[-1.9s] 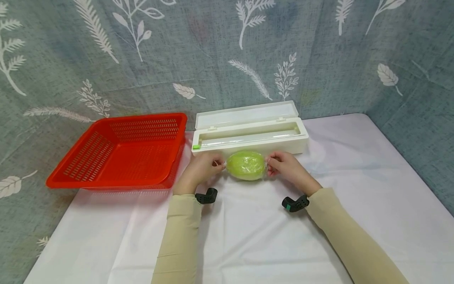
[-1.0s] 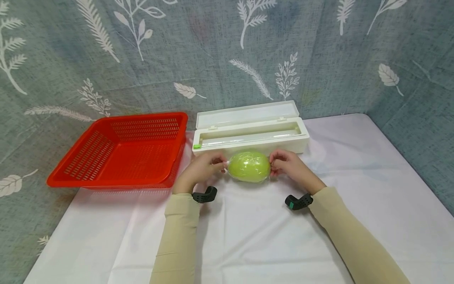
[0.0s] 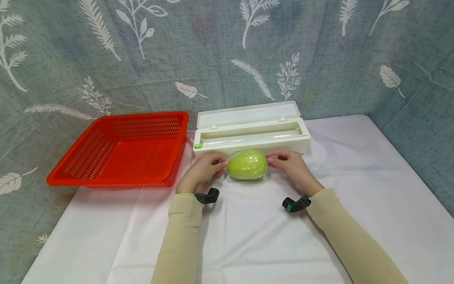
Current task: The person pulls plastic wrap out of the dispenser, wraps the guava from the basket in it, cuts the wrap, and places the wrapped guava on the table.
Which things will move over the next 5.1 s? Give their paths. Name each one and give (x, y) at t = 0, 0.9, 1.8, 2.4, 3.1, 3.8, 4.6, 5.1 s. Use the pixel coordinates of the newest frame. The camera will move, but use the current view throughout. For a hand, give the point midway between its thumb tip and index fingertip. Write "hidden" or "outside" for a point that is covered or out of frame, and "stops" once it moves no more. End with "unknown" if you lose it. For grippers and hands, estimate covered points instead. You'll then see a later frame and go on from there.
left hand: (218, 166) (220, 164) (218, 167) (219, 167) (221, 169) (222, 170) (236, 164) (241, 164)
right hand: (258, 158) (261, 163) (257, 164) (261, 165) (265, 168) (262, 172) (256, 156) (256, 158)

